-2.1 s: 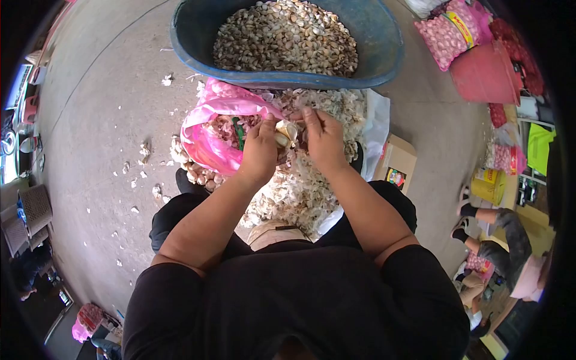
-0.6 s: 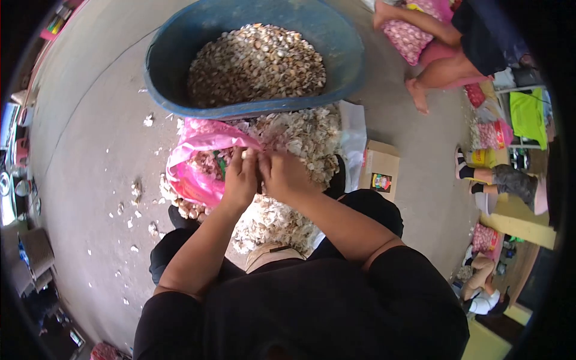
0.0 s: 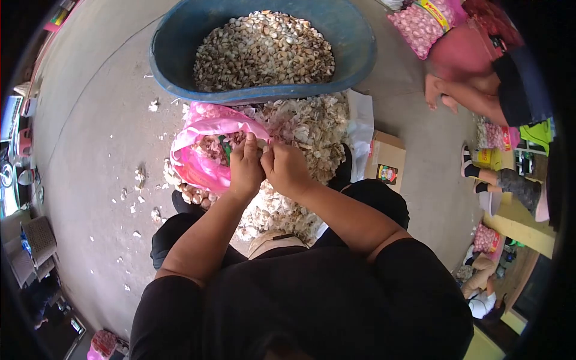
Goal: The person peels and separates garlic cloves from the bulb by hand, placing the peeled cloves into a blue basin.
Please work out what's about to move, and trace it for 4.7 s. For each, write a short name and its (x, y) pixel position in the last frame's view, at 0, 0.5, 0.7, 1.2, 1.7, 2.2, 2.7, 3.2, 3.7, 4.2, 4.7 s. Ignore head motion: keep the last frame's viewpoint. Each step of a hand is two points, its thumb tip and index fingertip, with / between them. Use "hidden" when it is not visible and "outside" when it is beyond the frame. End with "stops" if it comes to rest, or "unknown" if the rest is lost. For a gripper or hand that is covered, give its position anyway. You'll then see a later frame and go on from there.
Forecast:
partly split garlic bulb: (262, 146) (251, 141) (253, 150) (250, 149) (258, 148) (249, 146) (252, 150) (246, 145) (260, 147) (261, 147) (238, 80)
left hand: (247, 133)/(266, 146) (261, 147)/(258, 144) (262, 158)/(255, 146) (258, 158)/(259, 141) (266, 154)/(261, 145) (262, 147)/(262, 140) (266, 154)/(261, 140) (256, 138)/(256, 138) (279, 151)/(276, 143) (275, 151)/(273, 142) (233, 60)/(246, 66)
right hand: (264, 150)/(270, 156) (289, 135)/(296, 134) (270, 139)/(278, 135) (274, 127)/(274, 133) (275, 125)/(274, 132) (263, 144)/(265, 143) (271, 136)/(269, 143) (284, 127)/(283, 133) (279, 133)/(276, 133) (283, 133)/(284, 133) (299, 111)/(295, 121)

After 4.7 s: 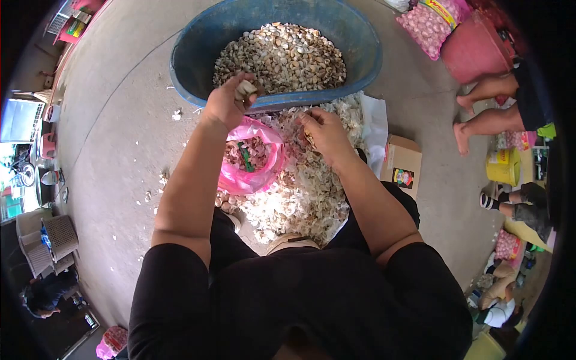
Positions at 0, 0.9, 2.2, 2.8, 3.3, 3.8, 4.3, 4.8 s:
partly split garlic bulb: (246, 89) (269, 150) (264, 144) (260, 139) (265, 156) (266, 148) (246, 85) (267, 156)
left hand: (239, 73)/(251, 77) (255, 141)/(268, 134) (267, 148)/(270, 132) (252, 134)/(261, 129) (274, 161)/(274, 147) (281, 148)/(284, 139) (252, 65)/(256, 73) (285, 151)/(282, 148)
right hand: (300, 114)/(297, 124) (272, 140)/(272, 148) (272, 136)/(271, 139) (276, 129)/(274, 134) (272, 142)/(275, 158) (291, 125)/(281, 149) (310, 110)/(296, 125) (287, 138)/(279, 126)

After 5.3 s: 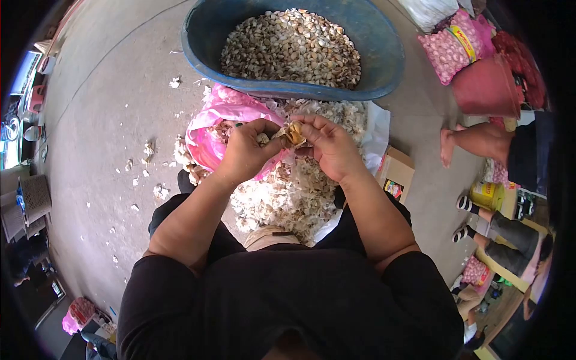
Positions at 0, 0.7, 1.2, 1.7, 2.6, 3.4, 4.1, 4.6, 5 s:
partly split garlic bulb: (264, 139) (268, 154) (270, 155) (275, 152) (271, 140) (267, 129) (283, 134) stops
left hand: (282, 144)/(278, 134) (282, 138)/(286, 142) (288, 138)/(291, 139) (285, 133)/(286, 135) (278, 130)/(281, 125) (268, 132)/(269, 117) (274, 122)/(279, 124) (281, 119)/(294, 127) (272, 114)/(290, 127)
right hand: (305, 127)/(296, 121) (314, 121)/(316, 116) (312, 121)/(318, 114) (302, 125)/(300, 128) (303, 124)/(308, 125) (334, 77)/(326, 74) (291, 132)/(297, 128) (313, 121)/(311, 129) (314, 130)/(323, 127)

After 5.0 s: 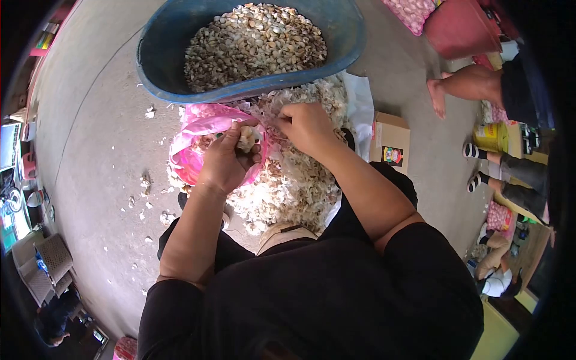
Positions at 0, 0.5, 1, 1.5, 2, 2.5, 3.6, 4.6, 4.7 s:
partly split garlic bulb: (248, 138) (248, 134) (251, 138) (251, 133) (254, 132) (246, 134) (249, 128) (255, 126) (249, 134)
left hand: (229, 122)/(251, 127) (232, 121)/(253, 127) (238, 125)/(254, 136) (253, 127)/(258, 120) (252, 132)/(256, 129) (248, 130)/(252, 126) (240, 128)/(244, 117) (247, 132)/(250, 126) (241, 127)/(248, 125)
right hand: (277, 123)/(287, 117) (270, 121)/(277, 114) (247, 145)/(254, 136) (264, 114)/(261, 128) (268, 117)/(274, 109) (264, 116)/(269, 118) (265, 113)/(262, 130) (253, 130)/(257, 132) (261, 118)/(259, 126)

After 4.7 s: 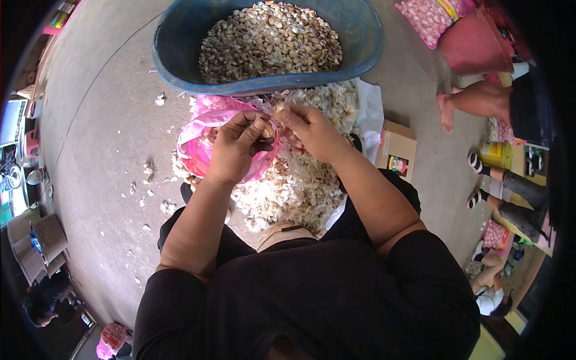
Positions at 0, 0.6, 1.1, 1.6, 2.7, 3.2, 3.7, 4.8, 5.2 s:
partly split garlic bulb: (266, 130) (264, 130) (257, 132) (271, 148) hidden hidden hidden hidden hidden
whole white garlic bulb: hidden hidden hidden hidden hidden (211, 141) (310, 225) (260, 300) (268, 281)
left hand: (259, 121)/(266, 120) (267, 128)/(268, 125) (256, 120)/(265, 113) (261, 131)/(264, 123) (226, 141)/(222, 132) (235, 150)/(221, 138) (311, 209)/(323, 198) (239, 290)/(269, 297) (259, 274)/(273, 260)
right hand: (281, 114)/(276, 122) (281, 128)/(279, 139) (289, 108)/(285, 114) (278, 121)/(265, 134) (283, 146)/(282, 142) (282, 159)/(289, 154) (311, 237)/(326, 215) (278, 330)/(279, 323) (275, 300)/(271, 269)

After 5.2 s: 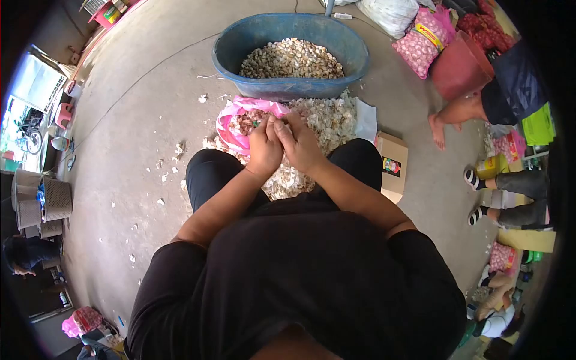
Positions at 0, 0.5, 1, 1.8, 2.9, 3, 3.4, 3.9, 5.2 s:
whole white garlic bulb: (275, 129) (275, 134) (276, 131) (284, 133) (289, 131) stops
left hand: (271, 117)/(280, 123) (259, 119)/(277, 128) (271, 123)/(271, 126) (274, 114)/(284, 125) (276, 115)/(285, 123) (277, 116)/(289, 122) (283, 118)/(291, 121) (279, 112)/(287, 121) (295, 127)/(295, 120)
right hand: (279, 124)/(279, 121) (280, 122)/(282, 122) (279, 130)/(280, 130) (290, 122)/(287, 131) (296, 117)/(287, 124) (299, 116)/(290, 124) (292, 116)/(287, 120) (296, 115)/(287, 124) (300, 109)/(290, 127)

